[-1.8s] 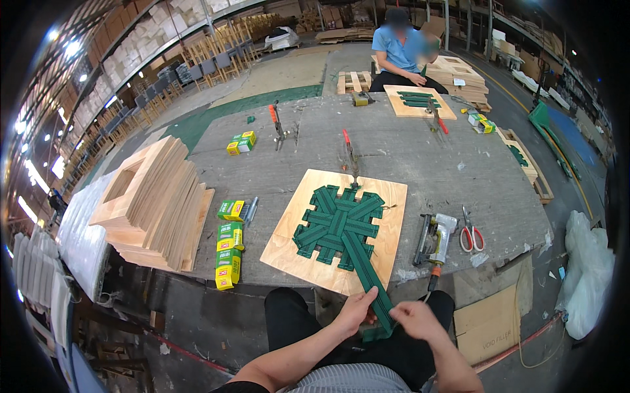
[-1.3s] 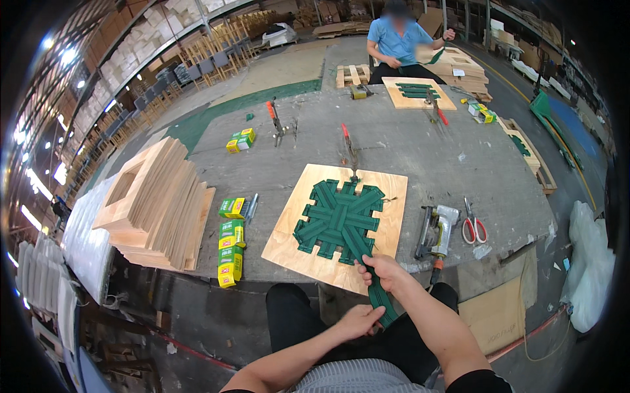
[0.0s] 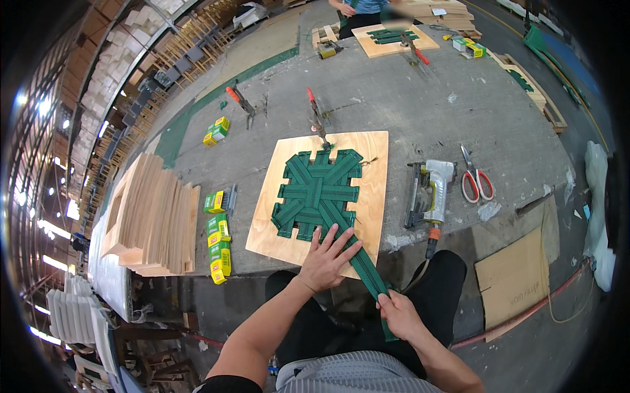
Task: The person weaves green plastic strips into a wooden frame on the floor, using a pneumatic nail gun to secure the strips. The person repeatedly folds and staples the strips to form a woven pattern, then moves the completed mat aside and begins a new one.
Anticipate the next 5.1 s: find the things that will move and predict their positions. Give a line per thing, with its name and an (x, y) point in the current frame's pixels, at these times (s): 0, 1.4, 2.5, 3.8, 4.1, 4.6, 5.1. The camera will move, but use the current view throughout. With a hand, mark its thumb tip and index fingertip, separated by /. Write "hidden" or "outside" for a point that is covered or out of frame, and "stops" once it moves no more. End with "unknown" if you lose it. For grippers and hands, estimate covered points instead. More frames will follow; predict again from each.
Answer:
long green webbing strap: (371, 276) (374, 262) (373, 257) (382, 262) (382, 261) (384, 261) (385, 255)
silver pneumatic staple gun: (431, 193) (431, 193) (431, 193) (379, 242) (378, 245) (376, 253) (383, 243)
left hand: (341, 269)/(362, 241) (354, 271)/(366, 248) (385, 272)/(383, 264) (390, 273)/(390, 262) (393, 268)/(391, 255) (395, 274)/(393, 260) (395, 277)/(389, 271)
right hand: (381, 295)/(380, 308) (385, 282)/(391, 281) (405, 256)/(409, 261) (360, 252)/(365, 238) (358, 253)/(362, 244) (355, 263)/(360, 247) (359, 251)/(367, 243)

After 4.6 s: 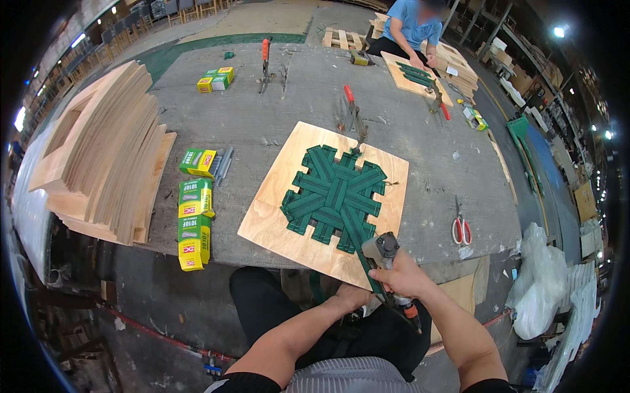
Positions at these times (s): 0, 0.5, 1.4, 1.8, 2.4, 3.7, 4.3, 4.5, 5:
long green webbing strap: (371, 274) (371, 268) (366, 278) (366, 274) (349, 270) (334, 257) (341, 242) (343, 242) (342, 236)
silver pneumatic staple gun: (387, 267) (399, 261) (403, 264) (400, 262) (410, 268) (384, 261) (429, 234) (431, 226) (433, 225)
left hand: (382, 288)/(379, 274) (379, 290)/(369, 284) (375, 302)/(376, 307) (381, 298)/(371, 308) (361, 234)/(365, 244) (351, 206)/(353, 213) (352, 227)/(342, 233) (355, 228)/(347, 232) (349, 229)/(342, 233)
right hand: (372, 273)/(375, 259) (381, 264)/(385, 257) (389, 268)/(391, 261) (387, 266)/(389, 257) (399, 266)/(399, 257) (368, 263)/(373, 247) (427, 212)/(423, 217) (432, 207)/(426, 216) (451, 229)/(461, 225)

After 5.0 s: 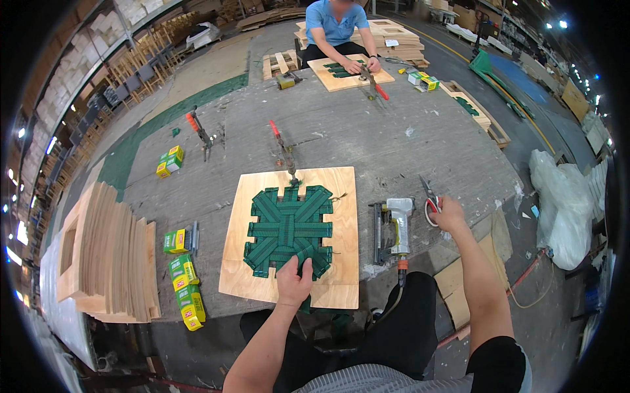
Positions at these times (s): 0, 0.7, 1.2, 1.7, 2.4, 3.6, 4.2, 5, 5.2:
long green webbing strap: (306, 267) (302, 282) (299, 284) (297, 282) (305, 286) (308, 289) (279, 276) (281, 268) (285, 269)
red and white handled scissors: (432, 201) (391, 234) (352, 257) (340, 262) (439, 205) (437, 215) stops
red-handled toggle clamp: (283, 150) (283, 150) (283, 150) (283, 150) (283, 150) (283, 150) (283, 150) (293, 145) (288, 131)
left hand: (309, 259)/(305, 264) (300, 248)/(305, 246) (300, 251)/(307, 250) (292, 249)/(299, 246) (303, 254)/(295, 267) (308, 255)/(298, 267) (265, 235)/(261, 235) (276, 246)/(273, 240) (276, 243)/(273, 237)
right hand: (431, 213)/(442, 203) (394, 246)/(388, 219) (361, 262)/(350, 248) (352, 265)/(342, 256) (424, 214)/(432, 212) (387, 226)/(394, 210) (378, 186)/(380, 178) (262, 109)/(269, 112) (268, 99)/(274, 104)

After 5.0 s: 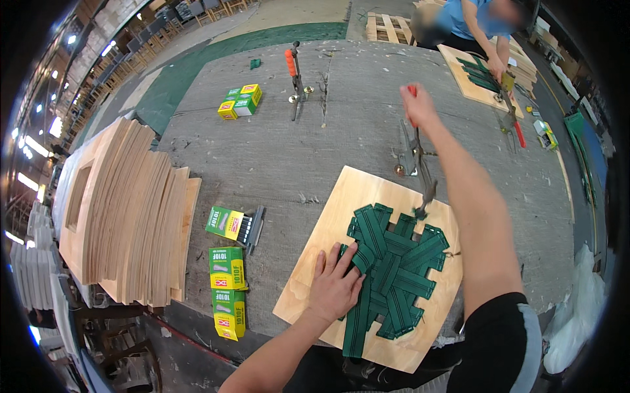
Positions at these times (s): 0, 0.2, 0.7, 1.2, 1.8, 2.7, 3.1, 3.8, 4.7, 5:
wooden frame with woven green webbing: (379, 268) (379, 268) (379, 268) (391, 271) (436, 268) (568, 294) (568, 266) (568, 297) stops
long green webbing strap: (358, 307) (361, 308) (354, 306) (310, 367) (319, 343) (415, 326) (409, 329) (424, 322) (389, 292) (386, 290)
red-handled toggle clamp: (417, 147) (431, 139) (421, 138) stops
bare wooden frame with square opening: (82, 196) (82, 196) (82, 196) (82, 196) (82, 196) (82, 196) (82, 196) (82, 196) (87, 191) (93, 212)
left hand: (361, 278)/(359, 267) (364, 274)/(361, 264) (354, 261)/(349, 254) (298, 341)/(305, 341) (315, 317)/(322, 307) (422, 327)/(412, 325) (413, 332)/(410, 327) (430, 341)/(425, 334) (113, 211)/(96, 195) (111, 272)/(94, 234)
right hand: (397, 84)/(401, 91) (426, 85)/(425, 93) (409, 364)/(406, 363) (414, 349)/(403, 344) (454, 334)/(457, 313) (546, 318)/(547, 306) (554, 292)/(552, 288) (442, 332)/(447, 320) (382, 294)/(381, 293) (377, 292)/(377, 289)

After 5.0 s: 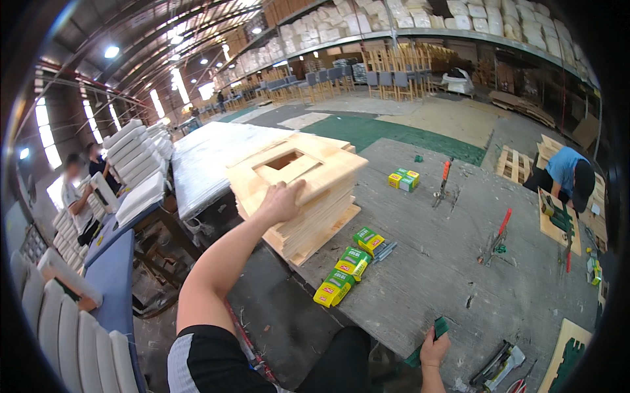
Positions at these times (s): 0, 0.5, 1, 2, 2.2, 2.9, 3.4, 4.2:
long green webbing strap: (439, 329) (438, 327) (439, 355) (455, 381) outside outside outside (399, 346)
bare wooden frame with square opening: (292, 169) (235, 117) (291, 164) (439, 313) (436, 326) (452, 331) (455, 335) (459, 335)
left hand: (292, 204)/(299, 179) (179, 200)/(188, 156) (194, 237)/(231, 194) (410, 365)/(414, 352) (404, 385)/(408, 382) outside outside (414, 318)/(418, 307)
right hand: (433, 326)/(433, 327) (434, 324)/(433, 324) (434, 349)/(435, 345) (442, 380)/(448, 366) outside/(438, 388) outside outside outside

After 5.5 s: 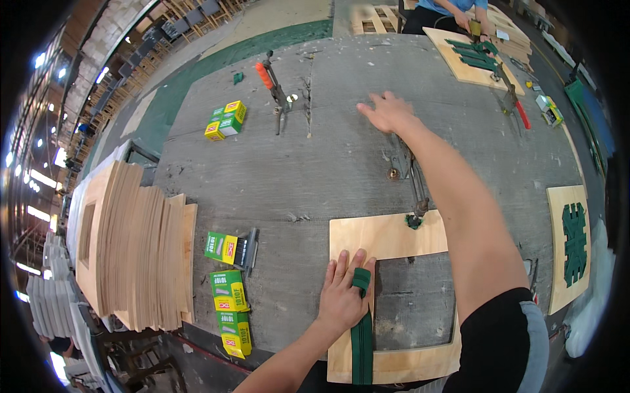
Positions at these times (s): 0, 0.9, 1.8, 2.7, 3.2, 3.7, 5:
long green webbing strap: (361, 320) (349, 341) (379, 372) (397, 383) (395, 378) (400, 380) (401, 379)
red-handled toggle clamp: (408, 162) (427, 175) stops
bare wooden frame with square opening: (408, 298) (425, 310) (433, 328) (430, 321) stops
left hand: (369, 280)/(373, 255) (356, 312)/(359, 294) (394, 371)/(405, 347) (405, 389)/(409, 357) (391, 375)/(392, 369) (396, 375)/(396, 373) (399, 368)/(401, 373)
right hand: (363, 101)/(375, 93) (436, 352)/(447, 341) (448, 345)/(455, 334) (406, 382)/(403, 378) (404, 378)/(404, 375) (409, 379)/(412, 372) (410, 379)/(413, 373)

